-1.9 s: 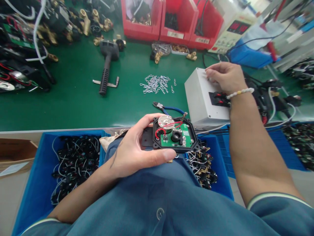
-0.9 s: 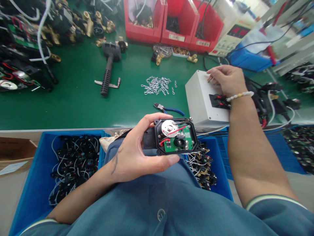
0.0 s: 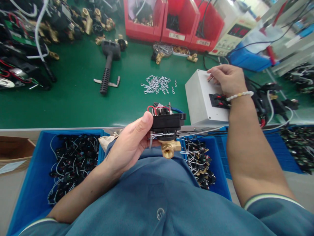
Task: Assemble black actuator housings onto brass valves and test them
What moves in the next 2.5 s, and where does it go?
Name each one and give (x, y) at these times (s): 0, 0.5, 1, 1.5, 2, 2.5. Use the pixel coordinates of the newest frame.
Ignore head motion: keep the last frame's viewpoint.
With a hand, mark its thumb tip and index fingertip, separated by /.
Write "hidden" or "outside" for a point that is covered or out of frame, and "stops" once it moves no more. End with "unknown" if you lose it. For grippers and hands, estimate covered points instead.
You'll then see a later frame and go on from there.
black actuator housing with brass valve: (167, 127) (166, 126) (165, 126) (159, 123) (155, 123) (152, 124)
left hand: (151, 108)/(167, 112) (148, 106)/(165, 111) (147, 106)/(167, 112) (142, 107)/(163, 109) (140, 107)/(167, 117) (137, 111)/(164, 116)
right hand: (210, 70)/(207, 74) (212, 63)/(209, 79) (213, 62)/(209, 79) (213, 63)/(208, 79) (213, 61)/(210, 79) (207, 76)/(207, 78)

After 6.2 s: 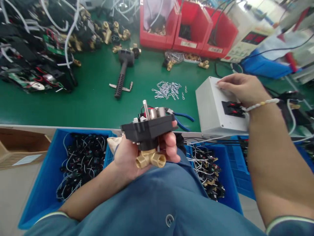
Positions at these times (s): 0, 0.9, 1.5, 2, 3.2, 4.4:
black actuator housing with brass valve: (149, 134) (174, 128) (175, 132) (173, 134) (176, 132) (164, 135)
left hand: (154, 120)/(178, 113) (168, 117)/(170, 109) (168, 119)/(175, 117) (167, 120)/(173, 119) (167, 117)/(174, 121) (152, 115)/(185, 127)
right hand: (216, 86)/(217, 84) (222, 81)/(219, 83) (223, 78)/(220, 82) (219, 75)/(219, 84) (223, 78)/(219, 83) (258, 123)/(253, 129)

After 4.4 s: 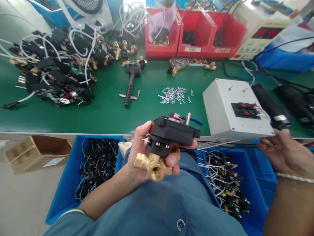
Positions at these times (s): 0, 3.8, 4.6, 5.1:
black actuator housing with brass valve: (167, 140) (179, 121) (179, 123) (169, 118)
black electric screwdriver: (270, 106) hidden hidden (249, 68)
left hand: (155, 123)/(186, 133) (182, 123)/(181, 109) (182, 123)/(185, 105) (178, 123)/(173, 107)

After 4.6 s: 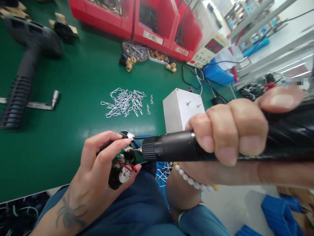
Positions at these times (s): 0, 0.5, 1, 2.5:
black actuator housing with brass valve: (123, 168) (104, 160) (108, 161) (122, 161)
black electric screwdriver: hidden (223, 104) (193, 134) (169, 71)
left hand: (130, 158)/(132, 137) (123, 160)/(113, 137) (123, 158)/(114, 142) (135, 160)/(120, 151)

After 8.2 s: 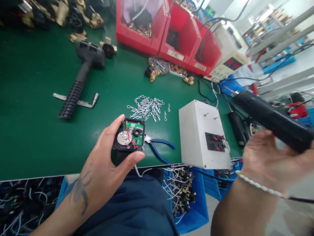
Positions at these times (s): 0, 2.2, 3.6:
black actuator housing with brass valve: (130, 137) (148, 165) (149, 159)
black electric screwdriver: (272, 120) hidden (258, 146)
left hand: (142, 150)/(124, 116) (129, 164)/(144, 142) (141, 155)/(142, 140)

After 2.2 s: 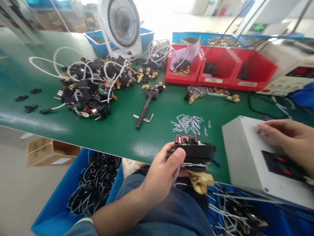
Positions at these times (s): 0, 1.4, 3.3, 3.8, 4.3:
black actuator housing with brass valve: (194, 157) (194, 157) hidden hidden (198, 166)

